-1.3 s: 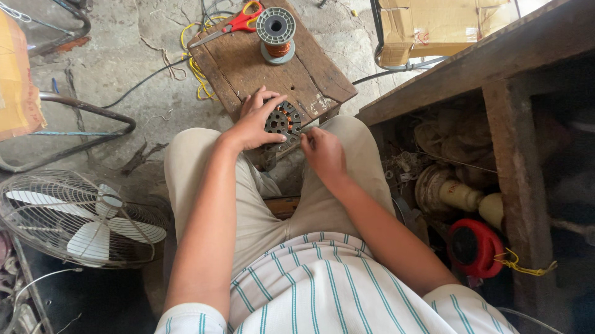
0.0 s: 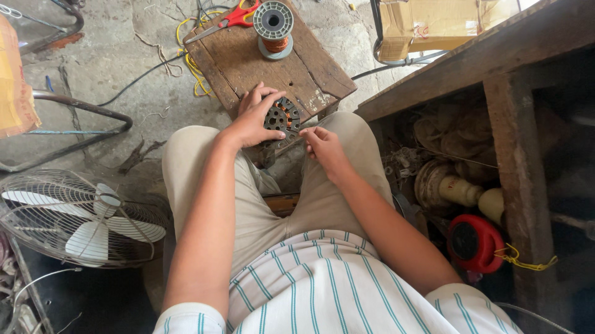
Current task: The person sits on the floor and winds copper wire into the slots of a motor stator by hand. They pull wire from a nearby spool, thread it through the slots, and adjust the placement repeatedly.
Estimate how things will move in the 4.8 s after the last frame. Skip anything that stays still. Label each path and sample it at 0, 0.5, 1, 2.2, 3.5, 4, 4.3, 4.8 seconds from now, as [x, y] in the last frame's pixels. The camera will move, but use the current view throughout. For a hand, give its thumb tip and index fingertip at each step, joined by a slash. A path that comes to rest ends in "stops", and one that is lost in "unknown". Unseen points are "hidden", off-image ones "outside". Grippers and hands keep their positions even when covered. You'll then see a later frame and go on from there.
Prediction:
left hand: [282, 140]/[283, 94] [288, 136]/[282, 93] [290, 133]/[269, 96] [286, 128]/[272, 92] [287, 134]/[273, 95] [292, 139]/[275, 95] [289, 137]/[282, 97] [288, 136]/[282, 97]
right hand: [305, 132]/[301, 136] [305, 145]/[305, 139] [308, 141]/[311, 137] [296, 151]/[297, 155] [307, 130]/[300, 135] [308, 129]/[313, 128] [304, 130]/[308, 134] [307, 139]/[310, 140]

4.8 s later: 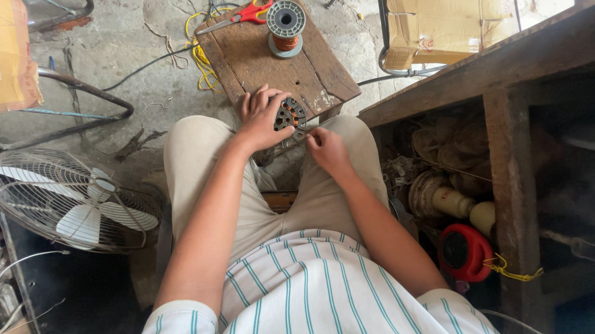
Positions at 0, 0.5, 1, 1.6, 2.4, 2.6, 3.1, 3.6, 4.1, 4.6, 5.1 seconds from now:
thin copper wire strand: [304, 133] [300, 141] [297, 147] [301, 127] [310, 139] [309, 138] [295, 142] [297, 145] [301, 124] [312, 137] [304, 139]
right hand: [309, 137]/[311, 138] [299, 149]/[296, 151] [306, 159]/[298, 154] [303, 126]/[293, 128] [315, 142]/[318, 144] [313, 142]/[316, 145] [293, 155]/[292, 156] [308, 161]/[299, 153] [307, 126]/[299, 125] [317, 142]/[322, 144] [308, 148]/[306, 146]

